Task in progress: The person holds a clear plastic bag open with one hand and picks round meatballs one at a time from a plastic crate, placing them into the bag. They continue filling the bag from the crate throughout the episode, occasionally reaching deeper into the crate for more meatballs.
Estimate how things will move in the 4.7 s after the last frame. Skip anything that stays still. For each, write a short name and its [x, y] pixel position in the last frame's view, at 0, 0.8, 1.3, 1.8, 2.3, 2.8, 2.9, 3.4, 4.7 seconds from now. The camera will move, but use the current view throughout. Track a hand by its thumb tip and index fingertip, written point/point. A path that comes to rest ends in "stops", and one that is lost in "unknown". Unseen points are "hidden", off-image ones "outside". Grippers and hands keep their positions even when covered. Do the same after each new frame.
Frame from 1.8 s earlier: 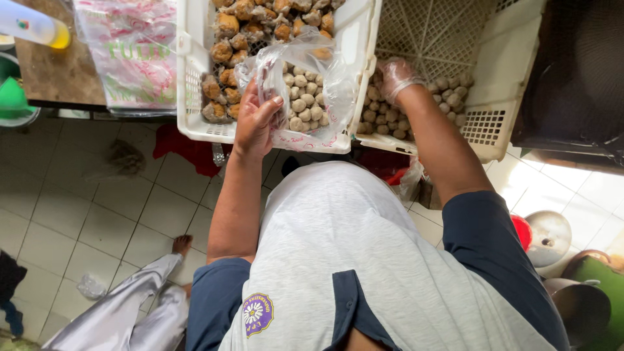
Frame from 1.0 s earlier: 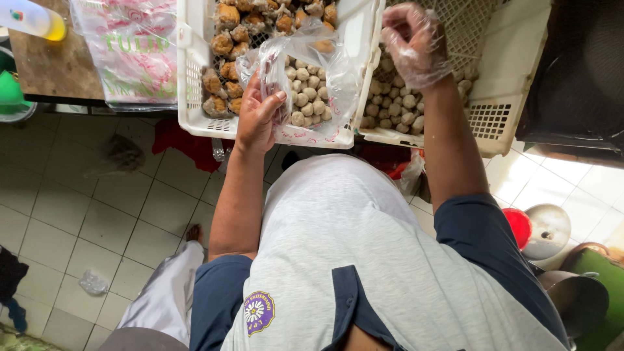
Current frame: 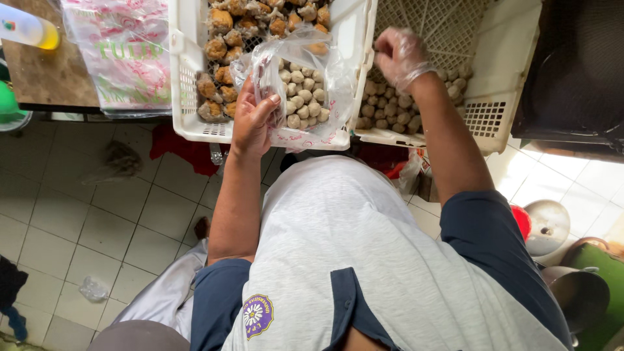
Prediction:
round grey meatball: hidden hidden hidden hidden hidden [403, 70] [360, 83] hidden hidden
right hand: [375, 63]/[376, 56] [379, 66]/[378, 47] [447, 79]/[448, 68] [398, 74]/[391, 57] [442, 53]/[445, 41] [400, 72]/[398, 68] [375, 86]/[369, 71] [427, 82]/[428, 67] [378, 77]/[374, 54]

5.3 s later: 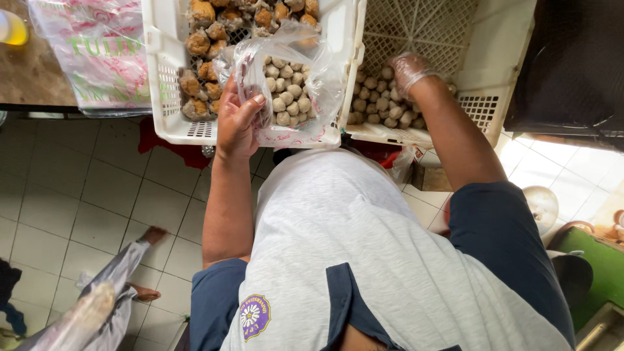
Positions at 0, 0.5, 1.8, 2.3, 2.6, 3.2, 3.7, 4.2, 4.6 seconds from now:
round grey meatball: hidden hidden hidden [394, 60] [328, 73] hidden hidden hidden hidden
left hand: [260, 100]/[252, 62] [264, 97]/[256, 57] [260, 100]/[252, 60] [260, 98]/[252, 57] [258, 98]/[250, 59] [260, 99]/[250, 58] [252, 94]/[240, 57] [239, 95]/[238, 59] [247, 93]/[243, 54]
right hand: [398, 80]/[391, 64] [362, 73]/[360, 45] [385, 58]/[386, 46] [396, 48]/[395, 48] [349, 59]/[353, 58] [391, 55]/[394, 44] [322, 48]/[318, 35] [368, 61]/[368, 45] [365, 32]/[371, 14]

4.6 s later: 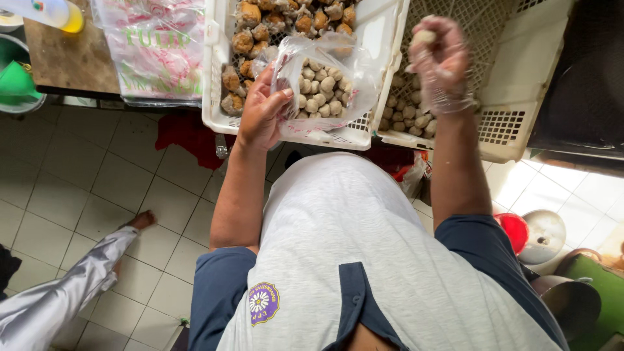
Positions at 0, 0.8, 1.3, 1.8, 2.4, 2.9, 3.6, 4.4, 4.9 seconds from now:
right hand: [409, 43]/[416, 27] [469, 110]/[471, 98] [441, 78]/[444, 62] [445, 41]/[450, 15] [443, 69]/[449, 60] [413, 49]/[415, 39] [402, 81]/[401, 69] [416, 67]/[419, 60] [415, 77]/[415, 61]

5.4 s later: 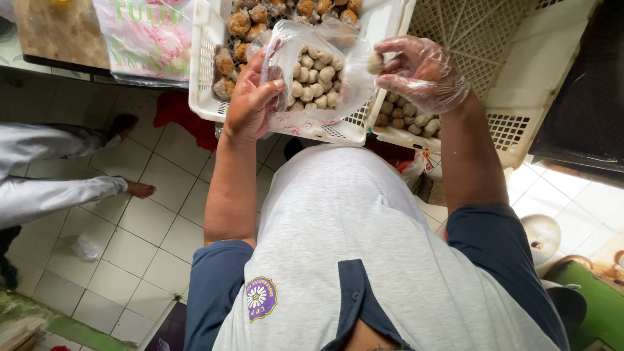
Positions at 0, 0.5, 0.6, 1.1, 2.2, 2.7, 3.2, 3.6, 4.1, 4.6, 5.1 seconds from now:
right hand: [392, 69]/[390, 50] [432, 91]/[425, 71] [430, 90]/[429, 77] [410, 87]/[410, 75] [396, 58]/[399, 33] [377, 94]/[377, 77] [394, 59]/[397, 38] [410, 76]/[413, 64] [427, 44]/[432, 39] [424, 62]/[428, 52] [419, 69]/[422, 61]

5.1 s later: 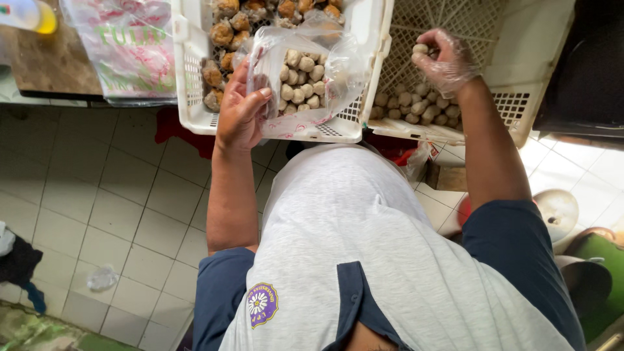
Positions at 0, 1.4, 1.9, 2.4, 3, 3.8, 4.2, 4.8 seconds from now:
right hand: [409, 57]/[411, 48] [401, 60]/[402, 44] [425, 43]/[424, 22] [436, 119]/[440, 79] [443, 37]/[446, 18] [389, 50]/[387, 43] outside [426, 24]/[424, 16]

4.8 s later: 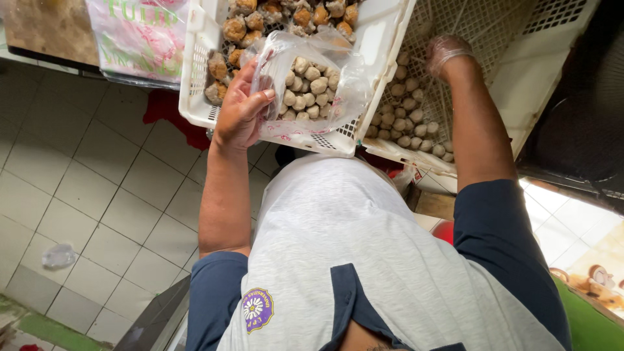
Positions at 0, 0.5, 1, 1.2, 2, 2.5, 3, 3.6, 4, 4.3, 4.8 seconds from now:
right hand: [428, 59]/[427, 51] [425, 45]/[429, 35] [385, 55]/[386, 44] [421, 60]/[427, 44] [392, 43]/[395, 32] [391, 64]/[390, 52] [324, 94]/[316, 85] [421, 52]/[420, 38] [392, 63]/[392, 51] [392, 51]/[395, 38] [404, 62]/[407, 50]

